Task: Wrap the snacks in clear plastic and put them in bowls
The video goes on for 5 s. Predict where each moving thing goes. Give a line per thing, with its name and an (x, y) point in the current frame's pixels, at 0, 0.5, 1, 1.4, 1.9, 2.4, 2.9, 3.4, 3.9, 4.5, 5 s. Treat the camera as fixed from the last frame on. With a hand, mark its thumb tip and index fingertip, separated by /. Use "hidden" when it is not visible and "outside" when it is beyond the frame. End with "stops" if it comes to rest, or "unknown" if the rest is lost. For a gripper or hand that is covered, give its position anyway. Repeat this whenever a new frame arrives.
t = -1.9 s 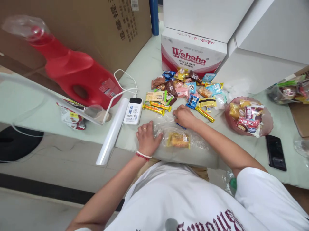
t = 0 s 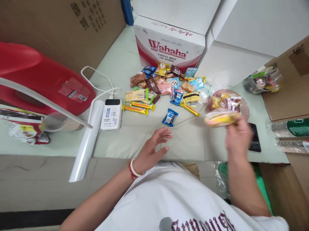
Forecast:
yellow snack in clear plastic wrap: (221, 119) (242, 109) (244, 107) stops
clear plastic sheet: (204, 96) (204, 96) (200, 95) (188, 104) (177, 130) (168, 131) (164, 129) (166, 123) (156, 122) (143, 132) (162, 129)
left hand: (169, 147)/(169, 131) (145, 145)/(141, 136) (143, 144)/(142, 141) (155, 138)/(157, 138) (164, 130)/(163, 132) (165, 132)/(166, 134) (163, 137)/(162, 130) (162, 124)/(161, 127) (134, 117)/(131, 122) (126, 109)/(124, 113) (167, 129)/(164, 133)
right hand: (227, 121)/(229, 112) (246, 102)/(245, 99) (201, 101)/(203, 99) (195, 103)/(193, 105) (180, 130)/(179, 130) (175, 130)/(176, 128) (175, 125)/(178, 125) (174, 128)/(177, 126) (185, 124)/(190, 122) (162, 125)/(165, 127) (170, 122)/(173, 123)

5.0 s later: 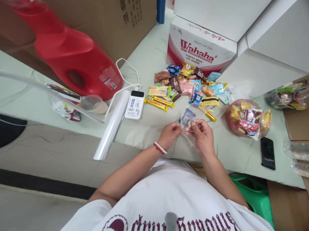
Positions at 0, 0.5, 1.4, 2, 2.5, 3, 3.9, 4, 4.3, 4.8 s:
clear plastic sheet: (187, 126) (194, 120) (189, 136) (190, 137) (194, 131) (203, 142) (190, 131) (190, 130) (187, 122) (188, 122)
left hand: (187, 128)/(181, 131) (176, 115)/(177, 126) (179, 131)/(175, 133) (178, 131)/(172, 127) (179, 129)/(172, 126) (196, 129)/(189, 126) (182, 112)/(180, 115) (182, 111)/(180, 114) (173, 106)/(172, 108) (175, 104)/(176, 109)
right hand: (193, 122)/(194, 123) (201, 123)/(202, 123) (205, 131)/(203, 130) (223, 129)/(232, 126) (187, 142)/(183, 140) (182, 153)/(177, 153) (214, 120)/(210, 119) (202, 112)/(203, 105) (191, 102)/(190, 104) (190, 106)/(190, 106)

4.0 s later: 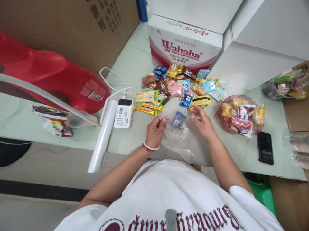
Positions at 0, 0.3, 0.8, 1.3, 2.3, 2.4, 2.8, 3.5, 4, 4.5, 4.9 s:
clear plastic sheet: (178, 136) (175, 127) (175, 128) (175, 132) (170, 129) (170, 126) (174, 127) (166, 136) (175, 135) (175, 135) (172, 136)
pink snack packets: (175, 90) (175, 90) (175, 90) (175, 90) (175, 90) (175, 90) (175, 90) (175, 90) (175, 90) (192, 99) (169, 83)
blue snack packet: (186, 99) (186, 99) (186, 99) (186, 99) (186, 99) (186, 99) (186, 99) (186, 99) (184, 97) (196, 114) (196, 114)
left hand: (167, 118)/(168, 120) (160, 113)/(160, 114) (161, 110)/(164, 115) (159, 111)/(161, 118) (142, 107)/(142, 114) unknown
right hand: (189, 116)/(191, 108) (177, 107)/(179, 107) (175, 112)/(176, 111) (168, 118)/(169, 120) (192, 112)/(196, 114) (193, 112)/(197, 114) (192, 110)/(194, 112) (177, 134)/(174, 128) (183, 101)/(181, 91) (193, 105)/(196, 104) (169, 91)/(172, 83)

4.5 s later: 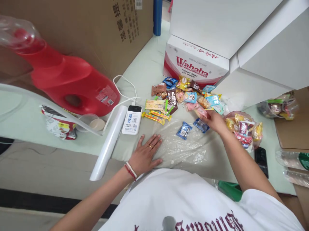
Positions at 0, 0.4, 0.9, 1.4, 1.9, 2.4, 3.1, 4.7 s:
clear plastic sheet: (181, 144) (178, 145) (177, 147) (174, 148) (169, 147) (173, 147) (172, 146) (173, 137)
pink snack packets: (198, 110) (177, 94) (186, 133) (176, 141) (173, 146) (185, 139) (174, 145) (176, 140)
left hand: (162, 159)/(163, 141) (162, 158)/(163, 140) (162, 159)/(162, 139) (161, 161)/(160, 139) (160, 162)/(159, 139) (158, 165)/(157, 142) (151, 163)/(154, 162) (166, 144)/(171, 139)
right hand: (199, 116)/(201, 116) (176, 100)/(180, 94) (187, 138)/(185, 130) (174, 146)/(176, 137) (180, 146)/(175, 142) (189, 143)/(184, 136) (195, 162)/(192, 161) (175, 123)/(177, 118)

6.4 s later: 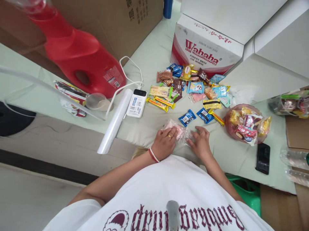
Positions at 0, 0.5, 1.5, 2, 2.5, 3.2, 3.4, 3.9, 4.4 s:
clear plastic sheet: (177, 132) (169, 127) (221, 120) (247, 116) stops
pink snack packets: (177, 132) (169, 128) (220, 119) (246, 115) stops
crumpled bunch of clear plastic: (240, 96) (240, 96) (240, 96) (240, 96) (241, 94) (242, 92) (238, 78) (220, 84) (220, 84)
clear plastic sheet: hidden hidden hidden hidden hidden hidden hidden (239, 98) (222, 109)
left hand: (174, 139)/(179, 131) (173, 141)/(177, 134) (185, 142)/(189, 138) (159, 138)/(161, 136) (160, 138)/(163, 138) stops
right hand: (190, 137)/(192, 135) (175, 125)/(173, 126) unknown

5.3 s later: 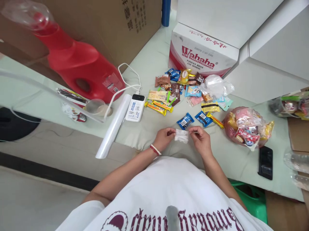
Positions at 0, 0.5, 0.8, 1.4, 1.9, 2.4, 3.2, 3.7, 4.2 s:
clear plastic sheet: (182, 135) (180, 138) (179, 140) (178, 143) (177, 139) (180, 136) (176, 128) (177, 130) (178, 133)
left hand: (177, 136)/(177, 134) (175, 137)/(173, 133) (178, 143)/(178, 142) (174, 139)/(173, 137) (167, 132)/(166, 142) (158, 122)/(157, 133) (185, 139)/(183, 142) (180, 137)/(179, 140) (180, 136)/(179, 139)
right hand: (191, 132)/(189, 132) (187, 137)/(188, 140) (183, 140)/(183, 141) (187, 140)/(186, 141) (185, 137)/(184, 134) (205, 135)/(204, 134) (189, 149)/(186, 144) (188, 143)/(188, 141) (181, 152)/(185, 143)

